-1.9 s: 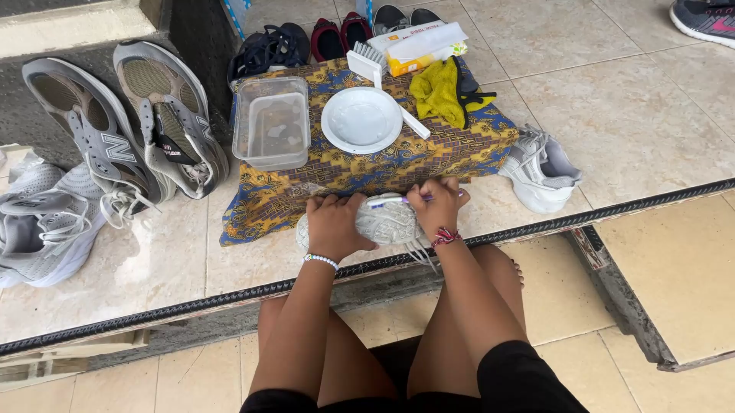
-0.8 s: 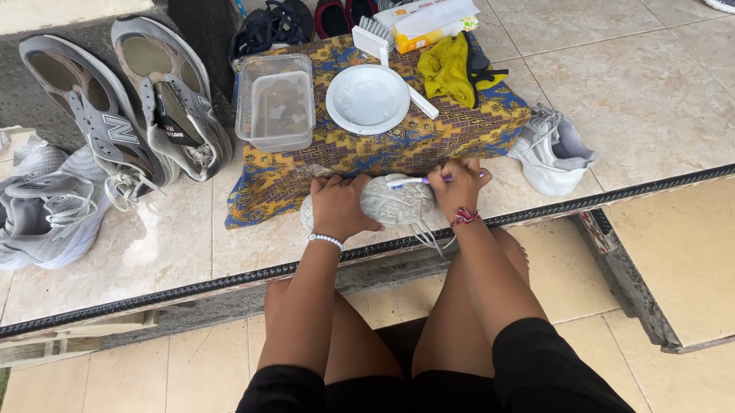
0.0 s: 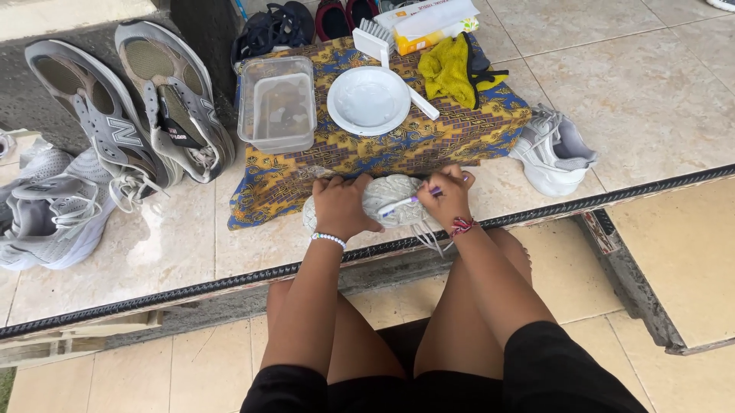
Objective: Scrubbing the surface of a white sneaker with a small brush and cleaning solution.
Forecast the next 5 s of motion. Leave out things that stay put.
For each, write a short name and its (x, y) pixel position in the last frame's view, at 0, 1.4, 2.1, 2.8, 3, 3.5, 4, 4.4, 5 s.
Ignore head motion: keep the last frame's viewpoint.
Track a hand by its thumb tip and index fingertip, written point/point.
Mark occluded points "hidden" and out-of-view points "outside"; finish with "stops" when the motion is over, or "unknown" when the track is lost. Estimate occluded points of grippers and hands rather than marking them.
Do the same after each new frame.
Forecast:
purple and white toothbrush: (411, 201) (412, 207) (414, 191) (419, 183) (430, 176) (410, 189) (379, 176) (397, 190) (392, 187)
white sneaker with loose laces: (370, 205) (369, 205) (370, 209) (369, 215) (369, 214) (365, 211) (361, 214) (357, 214) (358, 219)
left hand: (378, 228)/(366, 183) (379, 229)/(365, 187) (379, 234)/(361, 191) (373, 238)/(357, 197) (370, 237)/(356, 197) (369, 233)/(356, 190) (370, 236)/(352, 194) (364, 233)/(351, 191) (368, 237)/(357, 192)
right hand: (421, 183)/(433, 192) (419, 189)/(430, 197) (426, 175)/(434, 186) (431, 173)/(437, 182) (444, 168)/(450, 178) (399, 195)/(417, 186) (382, 163)/(392, 170) (390, 181)/(401, 184) (388, 195)/(398, 184)

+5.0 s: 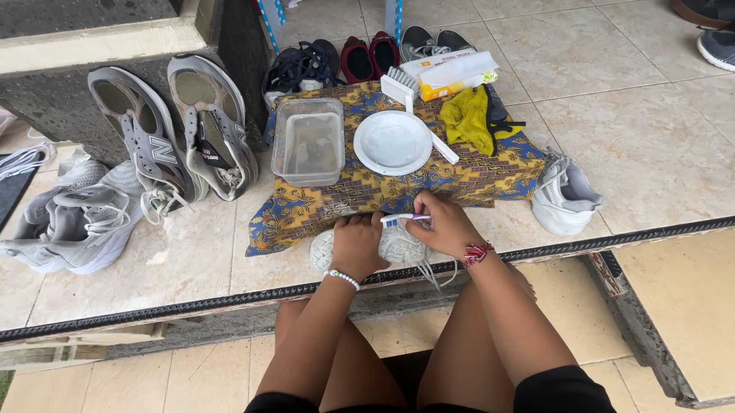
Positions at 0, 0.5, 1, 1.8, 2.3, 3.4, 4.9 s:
purple and white toothbrush: (412, 217) (347, 154) (356, 159) (418, 247) (420, 245) (422, 227) (415, 246)
left hand: (383, 262)/(375, 218) (387, 254)/(374, 204) (387, 254)/(374, 211) (411, 248)/(378, 210) (411, 250)/(378, 211) (393, 219)/(376, 214) (393, 222)/(374, 223)
right hand: (408, 224)/(418, 214) (363, 154)/(355, 151) (381, 168)/(368, 160) (428, 266)/(421, 250) (426, 268)/(425, 241) (420, 255)/(426, 221) (411, 273)/(419, 242)

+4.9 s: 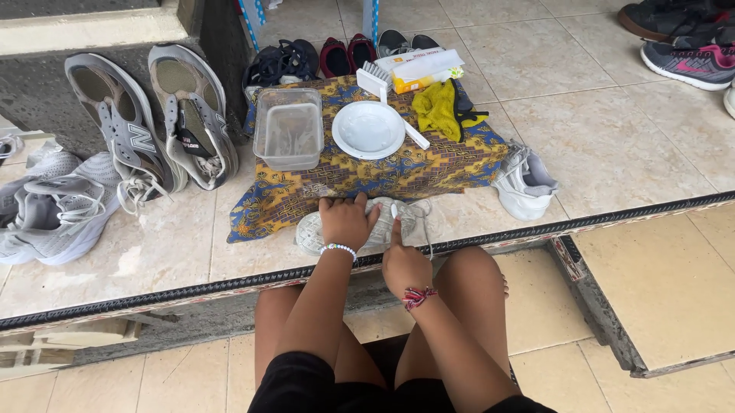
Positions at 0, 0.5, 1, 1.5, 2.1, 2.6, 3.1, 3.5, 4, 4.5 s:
purple and white toothbrush: (396, 225) (392, 228) (395, 213) (398, 206) (396, 220) (401, 205) (406, 205) (411, 211) (392, 240) (392, 231)
right hand: (393, 249)/(401, 222) (389, 257)/(397, 227) (393, 236)/(402, 210) (398, 228)/(402, 204) (396, 242)/(402, 217) (399, 226)/(406, 203) (404, 229)/(412, 203) (409, 235)/(415, 209) (394, 270)/(395, 237) (392, 257)/(397, 229)

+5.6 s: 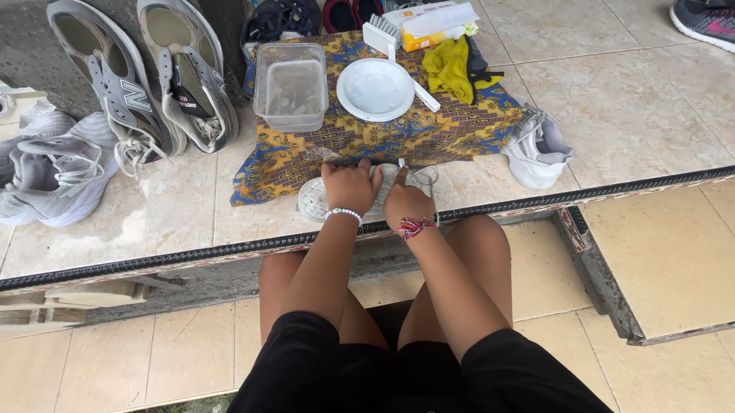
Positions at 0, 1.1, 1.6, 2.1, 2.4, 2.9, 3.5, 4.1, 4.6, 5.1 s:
purple and white toothbrush: (402, 172) (408, 176) (407, 179) (399, 180) (395, 192) (397, 186) (407, 188) (409, 190) (410, 173) (410, 170)
right hand: (396, 194)/(409, 169) (405, 197)/(414, 178) (409, 199)/(410, 175) (399, 203)/(404, 180) (393, 218)/(400, 192) (397, 207)/(401, 181) (405, 211)/(411, 185) (411, 210)/(413, 187) (412, 191)/(414, 169) (408, 188)/(414, 168)

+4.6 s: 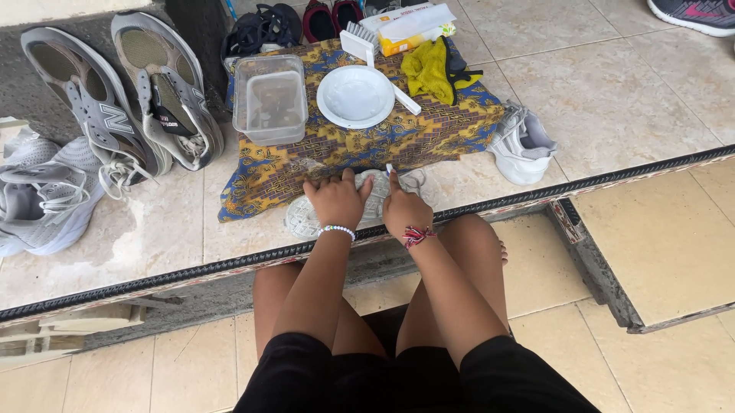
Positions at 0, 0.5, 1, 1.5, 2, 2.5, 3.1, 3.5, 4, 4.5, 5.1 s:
purple and white toothbrush: (392, 178) (392, 174) (387, 179) (399, 202) (374, 214) (364, 211) (369, 216) (381, 202) (406, 182) (371, 167) (306, 97)
right hand: (394, 195)/(396, 174) (391, 193)/(396, 172) (387, 199)/(392, 176) (399, 224)/(403, 199) (377, 241)/(376, 209) (371, 233)/(366, 201) (374, 243)/(371, 209) (386, 225)/(385, 197) (407, 197)/(407, 178) (396, 172)/(377, 165) (326, 97)/(313, 94)

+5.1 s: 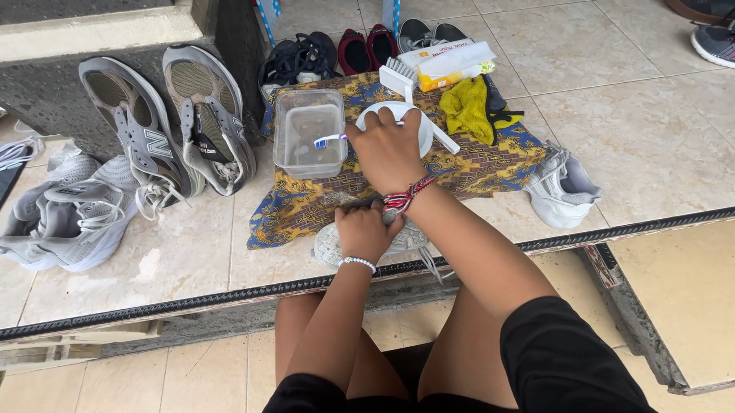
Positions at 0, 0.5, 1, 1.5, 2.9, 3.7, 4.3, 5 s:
purple and white toothbrush: (348, 137) (405, 171) (443, 210) (436, 215) (422, 235) (437, 223) (437, 223) (438, 208)
left hand: (402, 215)/(375, 212) (402, 210)/(376, 206) (399, 211)/(376, 209) (395, 208)/(377, 208) (395, 211)/(375, 209) (397, 211)/(374, 212) (395, 209)/(373, 212) (387, 210)/(373, 216)
right hand: (368, 138)/(355, 134) (419, 181)/(414, 177) (448, 195)/(457, 210) (439, 199)/(447, 206) (420, 222)/(434, 225) (439, 211)/(448, 214) (435, 213)/(446, 215) (441, 195)/(451, 208)

